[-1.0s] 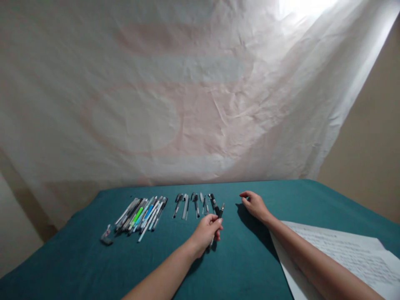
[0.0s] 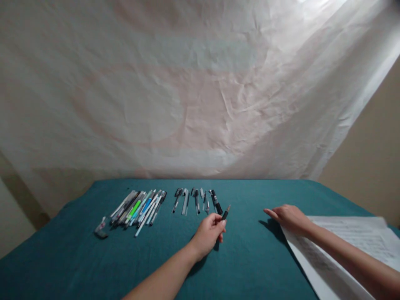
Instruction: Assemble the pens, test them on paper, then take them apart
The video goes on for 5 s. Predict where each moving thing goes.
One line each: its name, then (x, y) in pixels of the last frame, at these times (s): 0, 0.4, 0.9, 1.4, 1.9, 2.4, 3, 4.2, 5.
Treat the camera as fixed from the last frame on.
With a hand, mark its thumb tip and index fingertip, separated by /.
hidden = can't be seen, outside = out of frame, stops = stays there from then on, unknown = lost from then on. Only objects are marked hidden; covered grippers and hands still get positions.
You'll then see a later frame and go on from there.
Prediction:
black grip pen: (223, 223) (221, 222) (219, 222) (216, 220) (217, 221) (217, 221) (212, 225) (214, 224) (217, 221)
handwritten paper sheet: (344, 254) (335, 240) (325, 236) stops
left hand: (225, 221)/(225, 223) (223, 220)/(224, 222) (220, 216)/(223, 220) (220, 216)/(222, 220) (219, 215)/(224, 220) (218, 215)/(223, 224) (213, 212)/(218, 214) (215, 212)/(221, 216) (219, 215)/(224, 221)
right hand: (266, 213)/(279, 224) (271, 206)/(281, 216) (229, 198)/(225, 205) (221, 202)/(225, 210) (224, 202)/(221, 208) (224, 202)/(223, 208) (223, 209)/(221, 204) (225, 203)/(221, 207) (227, 199)/(220, 202)

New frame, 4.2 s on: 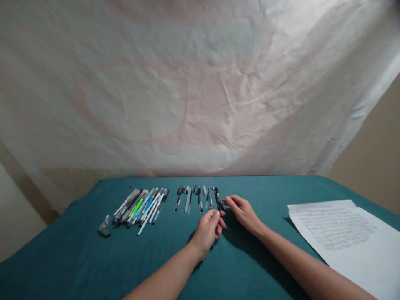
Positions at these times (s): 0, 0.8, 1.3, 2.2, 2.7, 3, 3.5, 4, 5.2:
thin ink refill: hidden hidden hidden hidden hidden hidden hidden (219, 211) (233, 199)
right hand: (228, 201)/(224, 205) (230, 197)/(224, 200) (228, 200)/(222, 202) (233, 196)/(228, 195) (227, 191)/(227, 188) (221, 188)/(222, 188) (226, 186)/(224, 189) (222, 201)/(219, 204) (225, 187)/(226, 190)

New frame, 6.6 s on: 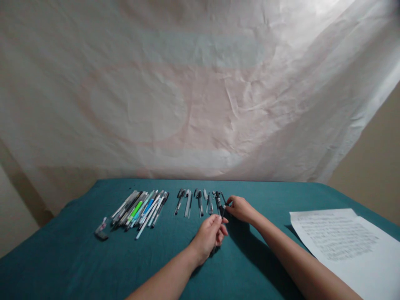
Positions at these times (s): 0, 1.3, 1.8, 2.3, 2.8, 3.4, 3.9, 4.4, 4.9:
black grip pen: (219, 227) (229, 205) (232, 201) stops
clear pen with dark ends: (161, 209) (161, 209) (161, 209) (144, 226) (181, 193) (215, 236) (213, 236) (212, 238) (213, 244)
left hand: (221, 216)/(226, 222) (219, 215)/(225, 223) (186, 203)/(185, 195) (163, 202)/(166, 201) (185, 194)/(187, 189) (219, 213)/(224, 218) (215, 212)/(218, 218) (214, 211)/(217, 217) (216, 213)/(219, 221)
right hand: (227, 207)/(227, 204) (228, 194)/(229, 197) (232, 194)/(232, 198) (234, 194)/(233, 198) (234, 190)/(232, 195) (220, 202)/(221, 210) (214, 203)/(212, 213) stops

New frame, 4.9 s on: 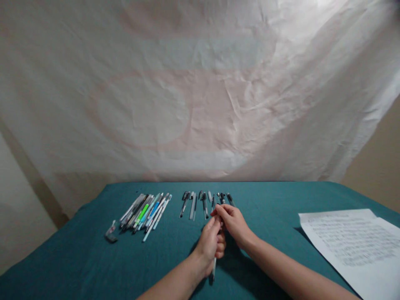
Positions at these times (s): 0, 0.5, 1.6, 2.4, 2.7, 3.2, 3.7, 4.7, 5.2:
clear pen with dark ends: (216, 248) (214, 242) (216, 242) (217, 243) (217, 242) (216, 243) (218, 235) stops
right hand: (218, 206)/(214, 216) (237, 191)/(237, 192) (239, 201)/(239, 198) (239, 202)/(236, 198) (238, 197)/(237, 198) (215, 209)/(220, 216) (222, 203)/(219, 208) (224, 204)/(221, 207) (242, 197)/(241, 195)

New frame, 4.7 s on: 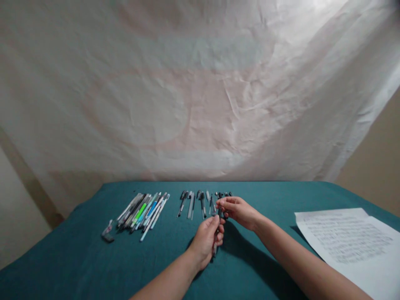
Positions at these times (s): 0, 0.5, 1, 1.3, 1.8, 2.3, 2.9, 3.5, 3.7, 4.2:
clear pen with dark ends: (217, 232) (217, 232) (219, 233) (219, 231) (216, 235) (220, 238) (219, 238) (217, 233) (216, 232) (247, 198)
thin ink refill: hidden hidden hidden hidden (220, 211) (254, 206) (243, 208) stops
left hand: (217, 215)/(223, 222) (219, 216)/(224, 223) (220, 216)/(225, 223) (219, 216)/(224, 222) (219, 216)/(224, 223) (223, 219)/(229, 226) (223, 220)/(227, 221) (220, 217)/(223, 221) (218, 216)/(221, 220) (225, 222)/(223, 220)
right hand: (222, 203)/(219, 206) (240, 196)/(239, 194) (236, 197)/(237, 198) (237, 194)/(236, 195) (222, 201)/(222, 206) (245, 186)/(242, 191) (239, 197)/(238, 192) (238, 195)/(237, 193) (227, 202)/(227, 209) (245, 185)/(243, 190)

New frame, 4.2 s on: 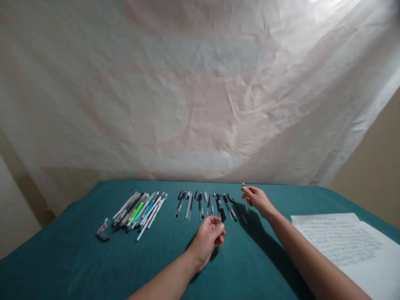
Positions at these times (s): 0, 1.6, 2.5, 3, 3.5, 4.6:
clear pen with dark ends: (246, 200) (238, 208) (244, 209) stops
pale blue and white pen: (149, 218) (149, 218) (200, 239) (240, 255) (232, 271) (230, 265)
left hand: (223, 224)/(220, 222) outside/(298, 280) unknown
right hand: (243, 187)/(241, 192) (239, 202)/(236, 201) (266, 215)/(261, 213) (259, 225)/(248, 227) (250, 237)/(245, 246) (257, 218)/(249, 220)

